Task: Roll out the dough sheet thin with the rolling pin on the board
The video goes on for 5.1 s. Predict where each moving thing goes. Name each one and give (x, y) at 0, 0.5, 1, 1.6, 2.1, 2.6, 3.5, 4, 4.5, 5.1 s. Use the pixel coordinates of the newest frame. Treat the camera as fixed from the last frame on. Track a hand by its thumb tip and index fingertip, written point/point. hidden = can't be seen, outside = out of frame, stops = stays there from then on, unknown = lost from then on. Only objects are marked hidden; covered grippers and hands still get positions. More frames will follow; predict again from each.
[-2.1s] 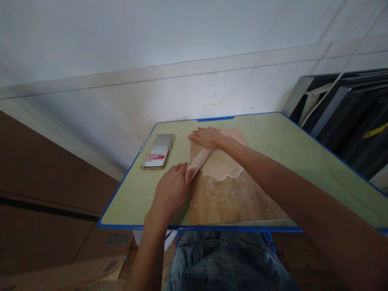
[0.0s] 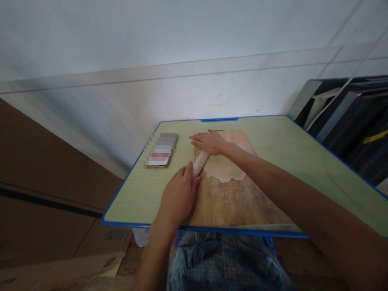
wooden rolling pin: (202, 159) (210, 164) (227, 163) (223, 165) (219, 166) (212, 169) (212, 169) (216, 168) (213, 168) (207, 173)
left hand: (197, 177)/(194, 165) (193, 163)/(187, 159) (221, 144)/(216, 145) (216, 138)/(213, 134) (212, 138)/(208, 138) (206, 145)/(204, 145) (206, 145)/(204, 145) (213, 142)/(210, 142) (209, 144)/(207, 144) (199, 149)/(200, 150)
right hand: (192, 142)/(189, 139) (220, 165)/(218, 157) (244, 174)/(241, 170) (230, 184)/(234, 164) (226, 187)/(229, 167) (219, 194)/(222, 175) (218, 198)/(222, 176) (222, 193)/(226, 173) (220, 196)/(224, 174) (216, 207)/(212, 186)

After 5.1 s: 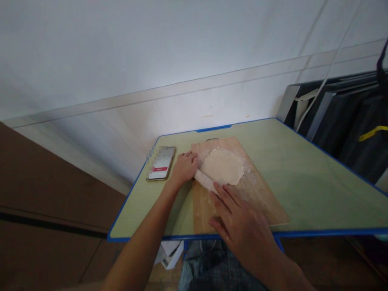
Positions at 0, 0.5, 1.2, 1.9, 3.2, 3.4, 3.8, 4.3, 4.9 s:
wooden rolling pin: (206, 181) (214, 178) (211, 178) (211, 181) (210, 180) (216, 180) (206, 181) (222, 182) (223, 164)
left hand: (196, 159)/(198, 159) (210, 151)/(211, 153) (204, 152)/(208, 150) (203, 152)/(208, 148) (206, 154)/(206, 155) (213, 153)/(213, 153) (204, 155)/(205, 155) (199, 163)/(200, 163) (206, 149)/(204, 146)
right hand: (215, 214)/(210, 194) (233, 207)/(217, 185) (232, 209)/(213, 191) (229, 211)/(211, 196) (229, 213)/(209, 192) (231, 207)/(216, 187) (226, 219)/(206, 194) (246, 202)/(234, 187) (241, 152)/(236, 145)

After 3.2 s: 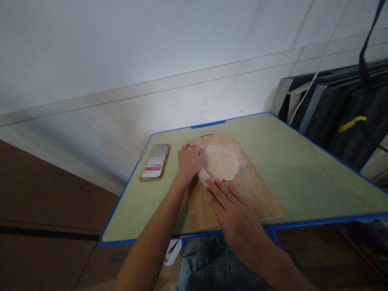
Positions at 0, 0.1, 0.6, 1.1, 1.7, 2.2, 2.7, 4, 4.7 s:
wooden rolling pin: (205, 177) (212, 177) (202, 179) (218, 178) (219, 161) (216, 167) (217, 169) (215, 168) (220, 179)
left hand: (200, 151)/(201, 152) (208, 149)/(208, 150) (198, 152)/(200, 152) (194, 160)/(195, 160) (201, 146)/(198, 143) (196, 159)/(197, 152) (198, 163)/(199, 154) (202, 157)/(200, 153) (204, 176)/(200, 163)
right hand: (225, 209)/(204, 189) (226, 203)/(212, 184) (222, 215)/(202, 192) (241, 197)/(229, 183) (235, 148)/(231, 141) (232, 159)/(233, 147) (232, 164)/(227, 155) (225, 163)/(223, 150) (233, 190)/(228, 169)

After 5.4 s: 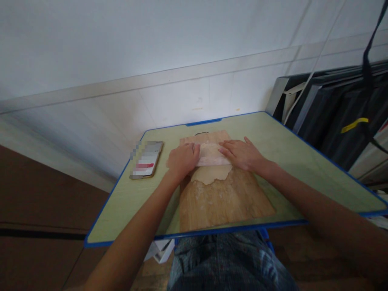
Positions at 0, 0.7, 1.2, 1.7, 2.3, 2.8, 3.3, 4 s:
wooden rolling pin: (209, 161) (209, 159) (207, 154) (205, 152) (206, 160) (204, 155) stops
left hand: (197, 145)/(194, 151) (198, 147)/(195, 153) (196, 141)/(194, 146) (193, 138)/(191, 143) (198, 152)/(197, 150) (195, 143)/(193, 145) (198, 148)/(196, 150) (196, 147)/(194, 148)
right hand: (220, 149)/(219, 146) (223, 145)/(222, 148) (219, 138)/(219, 140) (216, 137)/(217, 138) (217, 152)/(214, 148) (214, 140)/(214, 142) (214, 146)/(213, 146) (212, 144)/(211, 143)

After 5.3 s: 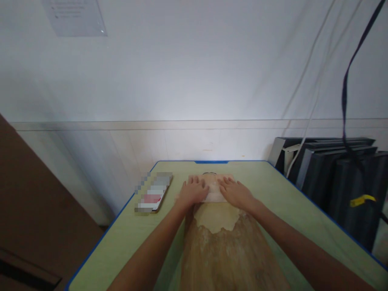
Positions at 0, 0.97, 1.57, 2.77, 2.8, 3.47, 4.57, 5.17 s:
wooden rolling pin: (213, 197) (212, 201) (210, 194) (211, 200) (212, 202) (207, 189) (210, 191) (221, 193)
left hand: (207, 187)/(205, 184) (208, 192)/(206, 192) (205, 182)/(202, 184) (205, 189)/(202, 187) (205, 190)/(202, 187) (196, 172)/(194, 177) (201, 182)/(198, 186) (219, 175)/(214, 176)
right hand: (221, 188)/(219, 180) (219, 191)/(218, 188) (217, 182)/(215, 179) (219, 191)/(218, 188) (220, 193)/(218, 188) (213, 171)/(215, 173) (215, 183)/(214, 184) (229, 192)/(232, 184)

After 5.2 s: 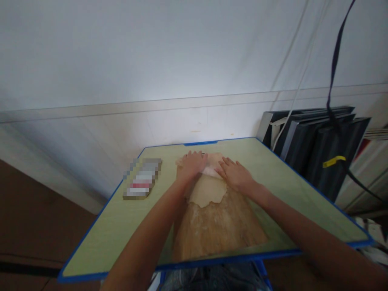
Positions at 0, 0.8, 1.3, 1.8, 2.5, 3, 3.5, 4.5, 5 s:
wooden rolling pin: (209, 171) (208, 170) (205, 175) (206, 166) (204, 165) (206, 173) (205, 165) stops
left hand: (206, 155)/(202, 156) (202, 156)/(200, 159) (199, 166)/(197, 161) (202, 153)/(198, 158) (202, 153)/(198, 158) (204, 169)/(198, 161) (203, 155)/(198, 159) (206, 162)/(201, 164) unknown
right hand: (216, 170)/(219, 163) (213, 169)/(218, 163) (210, 184)/(214, 168) (213, 158)/(217, 159) (211, 155)/(211, 157) (215, 172)/(215, 162) (212, 155)/(213, 158) (213, 158)/(213, 159) (209, 156)/(210, 153)

